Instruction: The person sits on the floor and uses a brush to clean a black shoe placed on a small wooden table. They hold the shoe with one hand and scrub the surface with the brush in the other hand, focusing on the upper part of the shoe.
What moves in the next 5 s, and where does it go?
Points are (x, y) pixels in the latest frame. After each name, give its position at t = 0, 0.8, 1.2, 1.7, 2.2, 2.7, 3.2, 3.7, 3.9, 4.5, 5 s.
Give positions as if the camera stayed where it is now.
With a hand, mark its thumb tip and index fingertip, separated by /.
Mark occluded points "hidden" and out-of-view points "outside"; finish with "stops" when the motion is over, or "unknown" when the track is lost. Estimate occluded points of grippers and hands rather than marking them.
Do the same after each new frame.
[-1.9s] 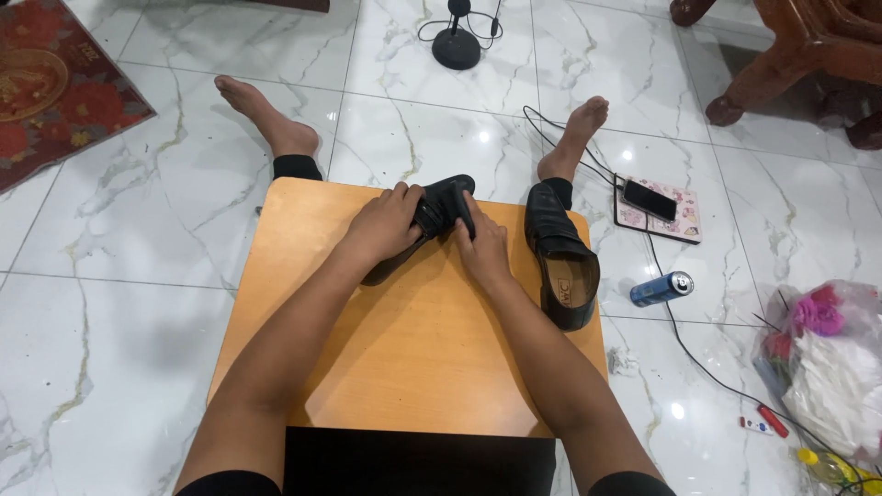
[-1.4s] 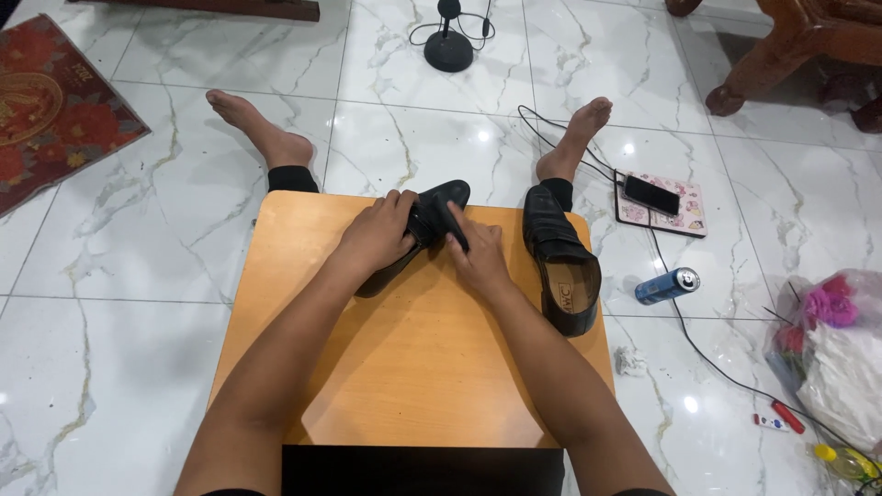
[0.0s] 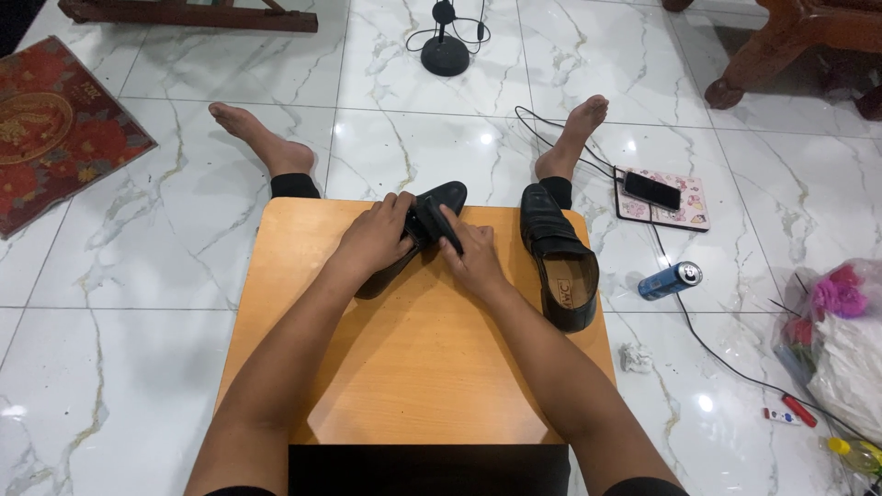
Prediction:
black shoe brush: (441, 225) (445, 223) (448, 224) (448, 226) (444, 230) (438, 232) (448, 215) (452, 206) (450, 200) (455, 200) (457, 193)
right hand: (443, 240)/(442, 205) (443, 236)/(445, 201) (446, 236)/(448, 203) (449, 236)/(452, 205) (445, 246)/(446, 209) (437, 247)/(438, 212) (448, 229)/(450, 196) (448, 223)/(457, 189) (447, 217)/(455, 186) (451, 213)/(458, 181) (455, 205)/(462, 175)

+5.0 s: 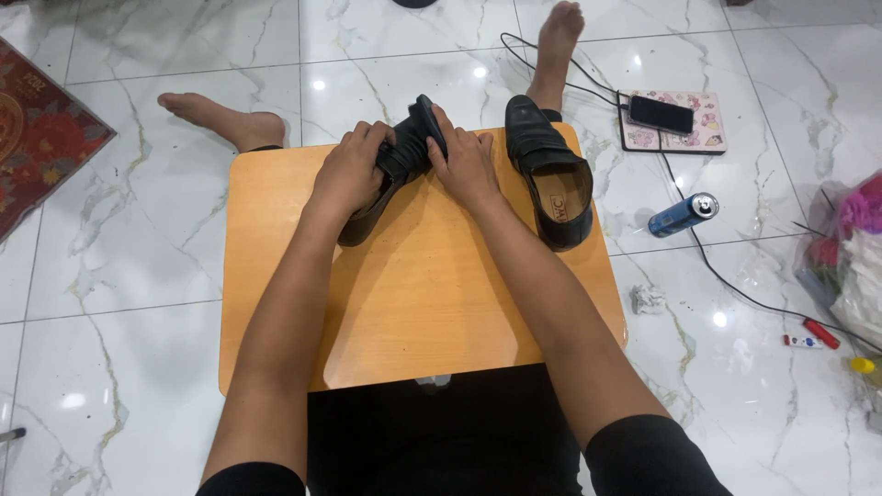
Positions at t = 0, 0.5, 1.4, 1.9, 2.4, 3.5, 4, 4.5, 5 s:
black shoe brush: (430, 125) (430, 160) (425, 165) (427, 169) (426, 170) (409, 183) (417, 172) (412, 179) (424, 174)
right hand: (428, 139)/(433, 105) (431, 170)/(430, 139) (423, 181)/(427, 147) (424, 183)/(429, 150) (426, 185)/(429, 156) (411, 206)/(406, 164) (424, 194)/(421, 152) (417, 199)/(414, 159) (425, 190)/(426, 152)

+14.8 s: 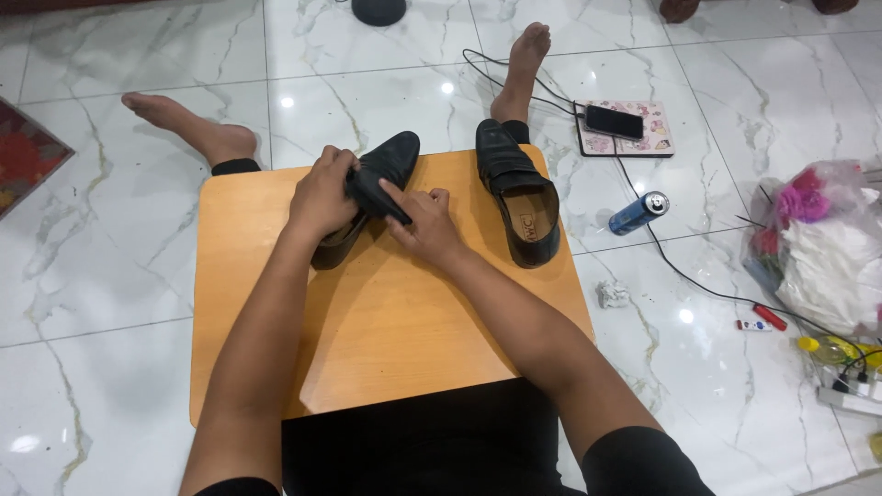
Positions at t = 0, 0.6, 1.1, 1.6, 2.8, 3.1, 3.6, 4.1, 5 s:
black shoe brush: (379, 197) (388, 191) (403, 192) (392, 193) (395, 191) (396, 187) (406, 180) (385, 198) (404, 187)
right hand: (385, 219)/(382, 181) (398, 212)/(389, 175) (404, 209)/(402, 175) (394, 212)/(393, 178) (392, 209)/(398, 173) (393, 205)/(395, 170) (408, 195)/(411, 162) (388, 216)/(387, 182) (405, 201)/(406, 172)

